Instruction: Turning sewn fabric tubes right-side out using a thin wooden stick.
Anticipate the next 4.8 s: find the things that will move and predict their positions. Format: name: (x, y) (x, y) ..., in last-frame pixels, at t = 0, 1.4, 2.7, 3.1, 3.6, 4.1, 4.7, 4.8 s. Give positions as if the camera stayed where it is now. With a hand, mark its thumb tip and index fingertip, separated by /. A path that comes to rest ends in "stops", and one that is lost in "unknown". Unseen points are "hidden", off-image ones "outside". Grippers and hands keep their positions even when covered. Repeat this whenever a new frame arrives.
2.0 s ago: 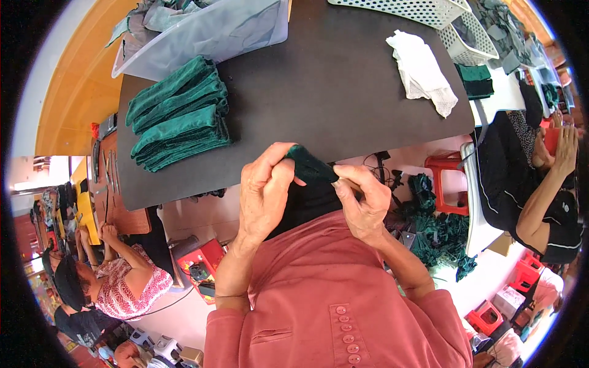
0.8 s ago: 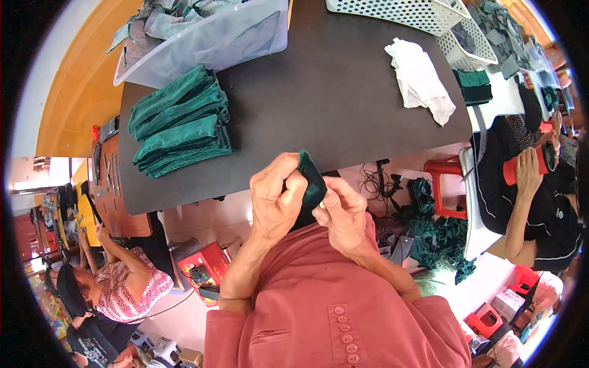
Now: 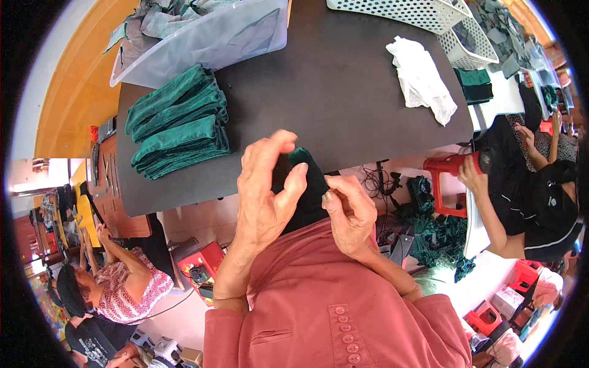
dark green velvet fabric tube: (309, 175) (316, 182) (323, 182) (331, 184) (333, 181) (320, 183) (326, 186) (326, 192)
left hand: (296, 170)/(288, 143) (317, 182)/(313, 168) (319, 197)/(307, 196) (326, 194)/(312, 196) (331, 193)/(320, 192) (309, 174)/(314, 160) (307, 173)/(317, 167) (313, 169)/(322, 163)
right hand: (328, 194)/(328, 178) (324, 202)/(328, 190) (336, 194)/(340, 184) (337, 200)/(331, 190) (336, 198)/(334, 187) (335, 195)/(334, 186) (337, 199)/(337, 194) (341, 194)/(339, 191)

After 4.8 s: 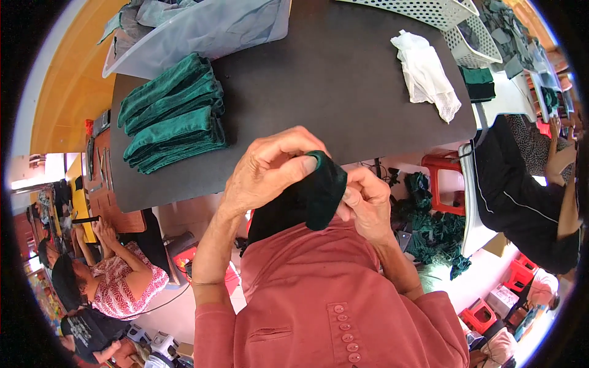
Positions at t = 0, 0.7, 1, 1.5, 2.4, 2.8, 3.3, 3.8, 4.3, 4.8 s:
dark green velvet fabric tube: (326, 189) (320, 145) (320, 142) (312, 156) (306, 161) (308, 170) (297, 172) (303, 166) (302, 167) (314, 172)
thin wooden stick: hidden (332, 185) hidden hidden hidden (324, 197) (320, 197) (327, 185) (321, 188) (321, 227)
left hand: (312, 164)/(322, 158) (320, 179)/(308, 162) (340, 206)/(343, 188) (305, 148)/(309, 97) (315, 168)/(322, 147) (296, 163)/(292, 170) (288, 155)/(292, 139) (284, 162)/(293, 154) (282, 171)/(279, 171) (289, 173)/(302, 162)
right hand: (341, 190)/(339, 188) (333, 180)/(331, 172) (328, 170)/(323, 159) (329, 181)/(320, 173) (329, 196)/(319, 193) (327, 199)/(315, 200) (323, 200)/(311, 198) (327, 189)/(325, 181) (325, 191)/(315, 187) (324, 201)/(307, 210)

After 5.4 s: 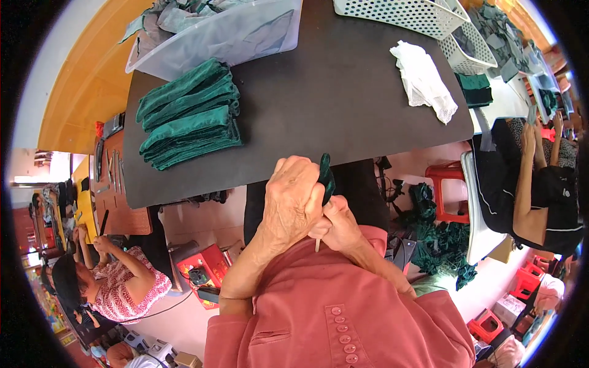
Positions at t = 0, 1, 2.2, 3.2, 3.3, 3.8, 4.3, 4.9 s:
dark green velvet fabric tube: (326, 178) (323, 183) (339, 180) (334, 184) (334, 184) (344, 178) (346, 162) (330, 154)
thin wooden stick: (318, 241) (327, 203) hidden hidden hidden hidden hidden (351, 175)
left hand: (315, 183)/(310, 185) (310, 187)/(319, 170) (327, 169)/(319, 182) (334, 185)/(322, 159) (331, 190)/(319, 183) (347, 179)/(325, 186) (301, 144)/(324, 176) (326, 120)/(308, 141)
right hand: (332, 199)/(322, 223) (327, 201)/(327, 197) (339, 197)/(339, 187) (341, 209)/(326, 208) (340, 208)/(323, 210) (346, 201)/(330, 198) (356, 186)/(340, 190) (354, 184)/(351, 174)

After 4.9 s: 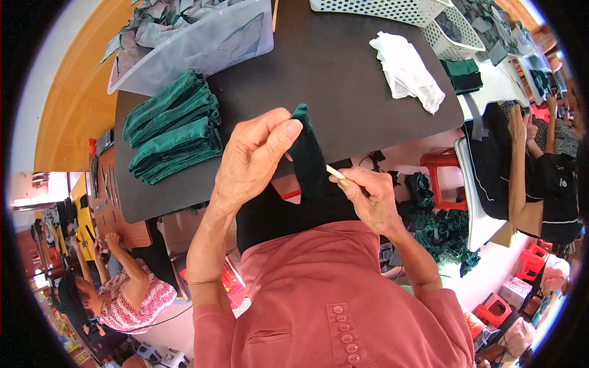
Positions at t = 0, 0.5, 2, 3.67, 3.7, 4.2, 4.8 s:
dark green velvet fabric tube: (308, 156) (321, 199) (308, 170) (300, 151) (300, 152) (300, 160) (304, 169)
thin wooden stick: (337, 174) (343, 203) hidden (328, 165) (329, 165) (328, 168) hidden
left hand: (300, 124)/(286, 145) (326, 131)/(319, 147) (320, 177)/(310, 190) (284, 158)/(288, 161) (282, 159)/(286, 163) (278, 151)/(286, 136) (286, 160)/(303, 156)
right hand: (340, 182)/(337, 173) (333, 207)/(332, 198) (326, 166)/(323, 157) (327, 170)/(326, 160) (328, 170)/(327, 160) (323, 172)/(321, 163) (322, 178)/(315, 173)

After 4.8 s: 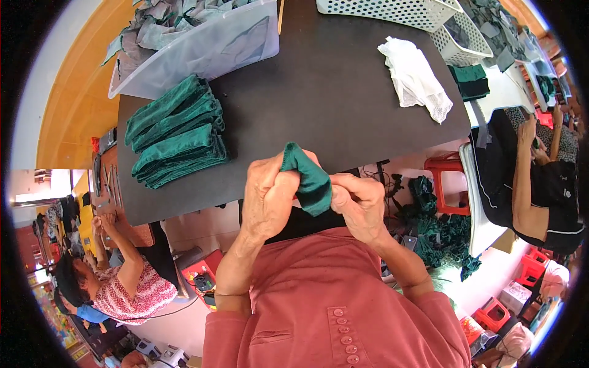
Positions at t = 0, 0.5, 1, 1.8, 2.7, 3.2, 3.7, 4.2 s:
dark green velvet fabric tube: (310, 179) (306, 180) (309, 187) (316, 173) (321, 176) (320, 167) (319, 171) (307, 153)
left hand: (292, 171)/(310, 166) (282, 159)/(297, 147) (294, 171)/(307, 165) (302, 170)/(299, 177) (309, 176)/(305, 180) (307, 167)/(308, 173) (306, 157)/(316, 159) (289, 126)/(304, 131)
right hand: (328, 189)/(321, 183) (327, 189)/(318, 185) (323, 196)/(306, 198) (334, 174)/(333, 163) (343, 172)/(345, 179) (329, 172)/(328, 172) (334, 163)/(341, 170) (341, 174)/(335, 190)

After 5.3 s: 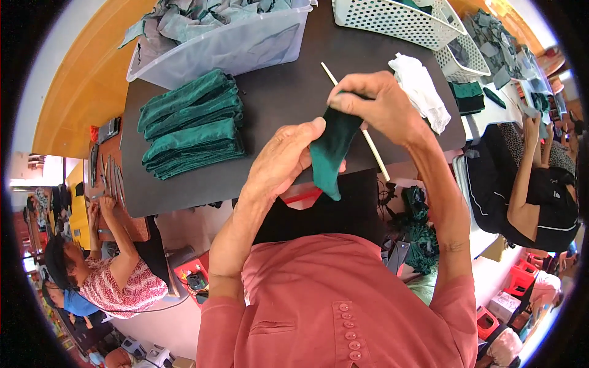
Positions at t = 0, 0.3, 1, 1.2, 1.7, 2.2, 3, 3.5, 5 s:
dark green velvet fabric tube: (334, 143) (333, 129) (249, 124) (188, 115) (189, 132) (192, 139) stops
crumpled white cloth: (422, 90) (422, 90) (422, 90) (422, 90) (422, 90) (422, 90) (412, 92) (409, 85) (429, 92)
left hand: (320, 119)/(336, 140) (317, 151)/(331, 162) (196, 167)/(190, 145) (138, 138)/(138, 125) (167, 156)/(167, 140) (182, 169)/(184, 155) (405, 88)/(408, 85) (391, 127)/(377, 127) (289, 103)/(296, 105)
right hand: (334, 100)/(334, 106) (353, 79)/(351, 84) (301, 77)/(298, 71) (237, 88)/(236, 81) (221, 143)/(215, 129) (358, 101)/(362, 89) (417, 95)/(420, 72) (423, 93)/(421, 77) (325, 139)/(331, 139)

